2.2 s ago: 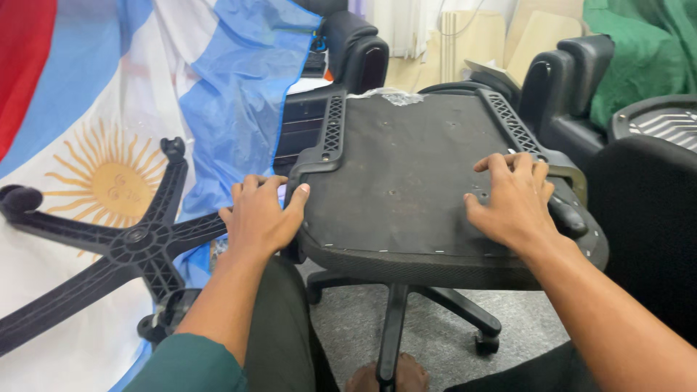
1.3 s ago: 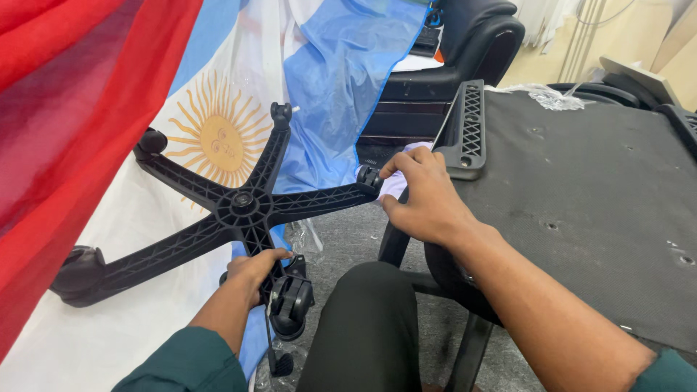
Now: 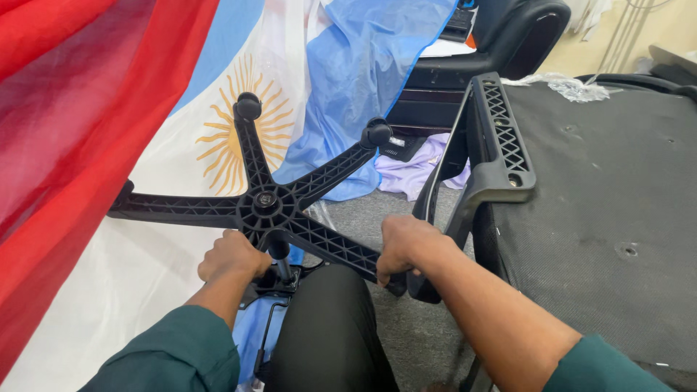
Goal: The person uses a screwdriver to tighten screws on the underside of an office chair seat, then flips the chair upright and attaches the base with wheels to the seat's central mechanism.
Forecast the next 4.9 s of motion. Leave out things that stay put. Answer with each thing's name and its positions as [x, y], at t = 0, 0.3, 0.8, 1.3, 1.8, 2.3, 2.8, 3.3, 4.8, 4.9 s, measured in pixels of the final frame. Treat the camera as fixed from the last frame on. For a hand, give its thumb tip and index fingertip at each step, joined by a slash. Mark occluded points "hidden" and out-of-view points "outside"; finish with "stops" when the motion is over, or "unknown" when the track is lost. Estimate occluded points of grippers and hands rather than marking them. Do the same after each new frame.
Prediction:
black five-star wheeled chair base with gas cylinder and mounting plate: [265, 205] [268, 207] [279, 166] outside hidden hidden hidden hidden outside outside
left hand: [261, 268]/[243, 250] [258, 262]/[240, 255] [243, 232]/[230, 203] [253, 87]/[244, 15] outside outside outside outside [500, 191]/[477, 187] [510, 194]/[484, 191]
right hand: [385, 283]/[402, 264] [381, 296]/[397, 272] [364, 264]/[380, 207] [424, 208]/[431, 144] unknown

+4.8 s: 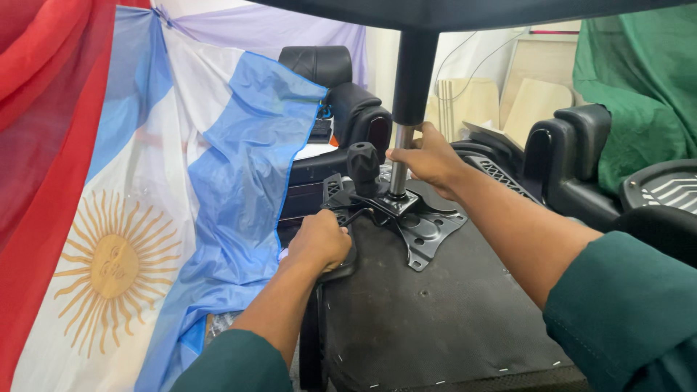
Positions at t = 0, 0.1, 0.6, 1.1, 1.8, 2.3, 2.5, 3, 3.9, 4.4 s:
black five-star wheeled chair base with gas cylinder and mounting plate: [414, 76] [418, 75] [455, 90] [469, 95] [457, 111] [455, 115] [455, 116] [457, 121] stops
left hand: [343, 231]/[332, 232] [347, 231]/[334, 234] [362, 224]/[351, 228] [366, 225]/[361, 216] [407, 274]/[399, 244] [404, 270]/[400, 255] [399, 262]/[399, 255] [394, 264]/[392, 266] stops
right hand: [393, 155]/[409, 135] [388, 158]/[403, 140] [428, 161]/[450, 138] [439, 176]/[468, 151] [435, 240]/[453, 195] [472, 243]/[476, 231] [476, 240]/[477, 238] [479, 246]/[479, 244] stops

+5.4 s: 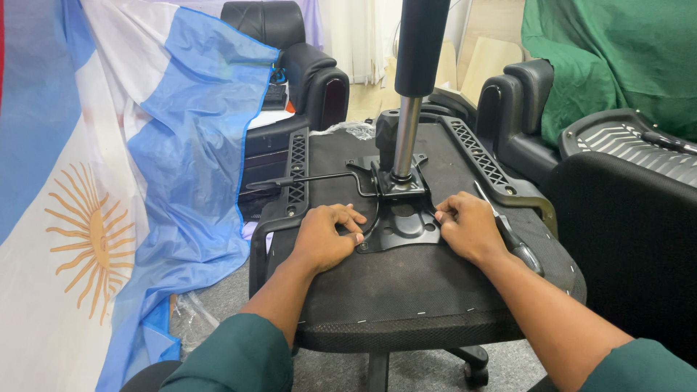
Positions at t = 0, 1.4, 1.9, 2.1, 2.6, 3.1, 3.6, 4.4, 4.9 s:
black five-star wheeled chair base with gas cylinder and mounting plate: [414, 83] [412, 85] [386, 82] stops
black office chair seat with armrests: [408, 249] [408, 249] [401, 253] [399, 255] [383, 254] [397, 256] [394, 253] [402, 246] [402, 242]
black-handled screwdriver: [506, 229] hidden [493, 226] [502, 241] [507, 270] [476, 281] [464, 288] [462, 219] [468, 221]
left hand: [357, 239]/[360, 239] [362, 247]/[357, 236] [367, 265]/[363, 215] [360, 259]/[354, 213] [333, 238]/[318, 207] [345, 241]/[339, 236] [366, 251]/[350, 224] [365, 250]/[340, 213] [368, 263]/[336, 210]
right hand: [439, 214]/[439, 211] [448, 203]/[455, 200] [480, 229]/[474, 209] [482, 232]/[474, 214] [473, 236]/[467, 240] [435, 250]/[429, 251] [419, 259]/[417, 256] [454, 218]/[451, 207] [460, 223]/[461, 213]

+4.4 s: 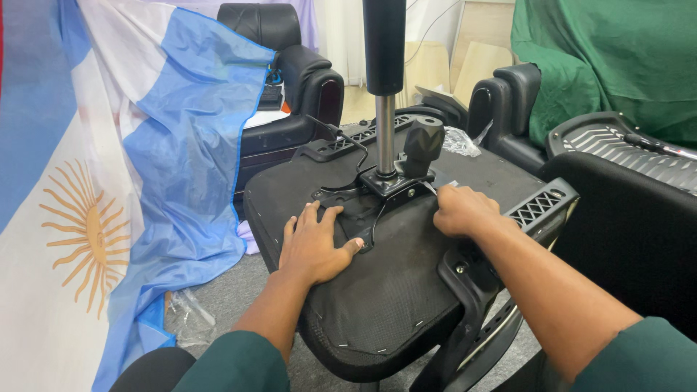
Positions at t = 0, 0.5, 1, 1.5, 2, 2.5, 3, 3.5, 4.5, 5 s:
black office chair seat with armrests: [394, 240] [394, 235] [390, 233] [391, 234] [384, 227] [382, 224] [389, 224] stops
black-handled screwdriver: [452, 212] [457, 214] [464, 251] [462, 264] [449, 274] [441, 277] [454, 237] [453, 238] [449, 235] [476, 233]
left hand: [359, 244]/[336, 207] [362, 256]/[332, 205] [345, 255]/[322, 201] [330, 247]/[318, 208] [317, 235]/[319, 203] [319, 224]/[316, 202] stops
right hand: [446, 213]/[444, 204] [452, 218]/[454, 209] [438, 229]/[443, 224] [430, 235]/[435, 232] [414, 242]/[419, 237] [404, 247]/[413, 242] [437, 232]/[445, 219] [438, 233]/[443, 219] [440, 229]/[442, 213] [405, 237]/[414, 220]

